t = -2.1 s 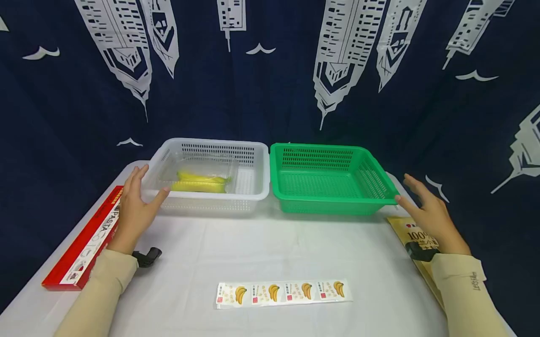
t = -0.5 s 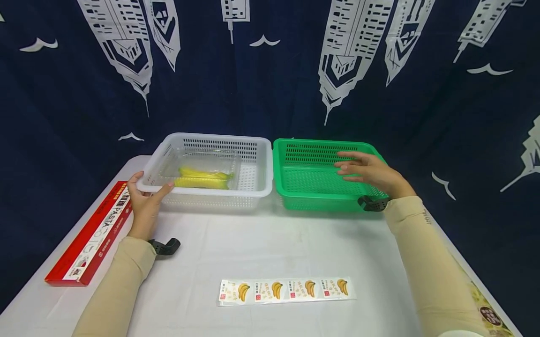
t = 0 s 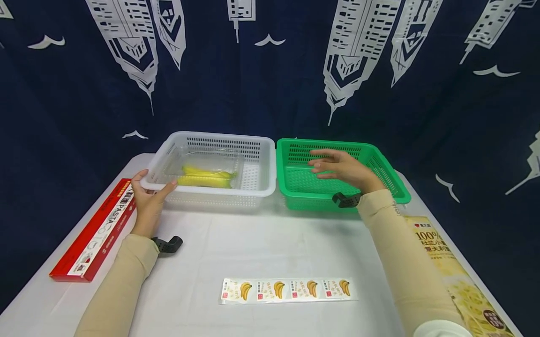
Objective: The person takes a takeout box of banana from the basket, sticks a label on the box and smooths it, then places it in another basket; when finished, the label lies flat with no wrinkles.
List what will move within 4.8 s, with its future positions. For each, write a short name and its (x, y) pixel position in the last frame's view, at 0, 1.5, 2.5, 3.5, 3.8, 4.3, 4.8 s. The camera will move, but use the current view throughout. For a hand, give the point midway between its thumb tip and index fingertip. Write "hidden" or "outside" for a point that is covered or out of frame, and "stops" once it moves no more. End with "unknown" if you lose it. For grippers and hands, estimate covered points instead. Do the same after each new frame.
clear plastic box of bananas: (207, 170) (207, 170) (205, 171) (224, 156) (231, 160) (244, 171) (257, 187)
right hand: (318, 161) (250, 159) (236, 160) (263, 146) (274, 150) (290, 163) (306, 179)

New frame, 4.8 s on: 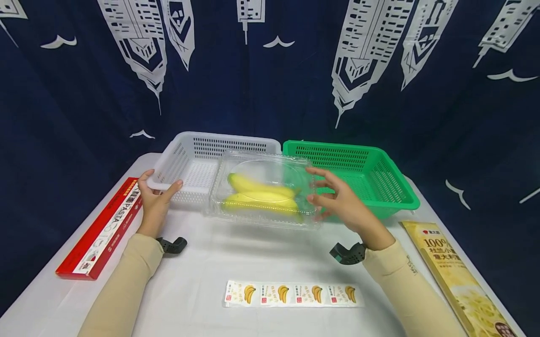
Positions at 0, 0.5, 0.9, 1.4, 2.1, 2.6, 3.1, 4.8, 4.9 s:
clear plastic box of bananas: (263, 189) (273, 210) (280, 230) (290, 245) (295, 239) stops
strip of banana labels: (294, 294) (294, 294) (294, 294) (294, 294) (294, 294) (294, 294) (294, 294) (324, 296) (323, 296)
left hand: (173, 174) (172, 175) (172, 176) (172, 176) (172, 176) (186, 177) (221, 225) (237, 306) (239, 305)
right hand: (313, 182) (327, 201) (333, 221) (338, 235) (341, 228) (345, 226) (339, 237) (256, 306) (257, 307)

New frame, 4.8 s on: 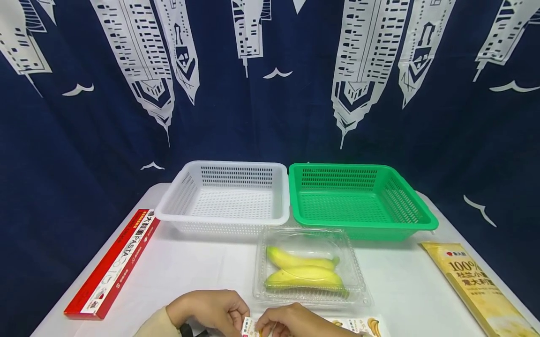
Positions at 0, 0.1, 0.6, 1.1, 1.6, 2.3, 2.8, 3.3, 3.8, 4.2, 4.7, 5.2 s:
banana label sticker: (252, 329) (253, 327) (260, 329) (259, 328) outside (287, 319) (286, 293) (296, 259) (301, 245) (307, 247) stops
strip of banana labels: (337, 327) (337, 326) (329, 326) (327, 326) (334, 323) (311, 326) stops
left hand: outside outside (257, 336) outside outside (249, 290) (263, 239) (275, 240) stops
right hand: outside outside outside outside (281, 336) (302, 318) (305, 292) (306, 253) (310, 247) (316, 244) stops

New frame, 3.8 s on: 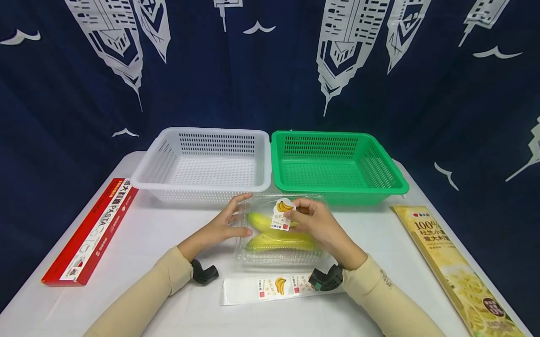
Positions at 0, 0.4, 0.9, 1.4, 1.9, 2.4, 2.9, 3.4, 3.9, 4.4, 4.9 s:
right hand: (292, 216) (297, 213) (301, 211) (301, 213) (295, 217) (295, 216) (334, 196) (387, 177) (421, 171) (421, 178) (404, 178)

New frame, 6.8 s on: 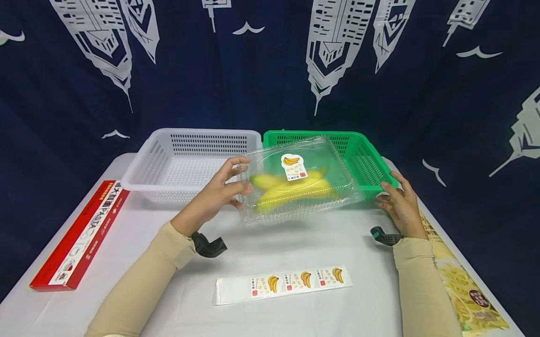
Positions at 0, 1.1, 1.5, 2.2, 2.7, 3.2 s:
clear plastic box of bananas: (295, 181) (315, 147) (319, 152) (318, 163) (317, 164) hidden
banana label sticker: (294, 167) (316, 135) (321, 140) (323, 153) (322, 155) hidden
left hand: (255, 175) (285, 137) (293, 138) (301, 145) (301, 145) unknown

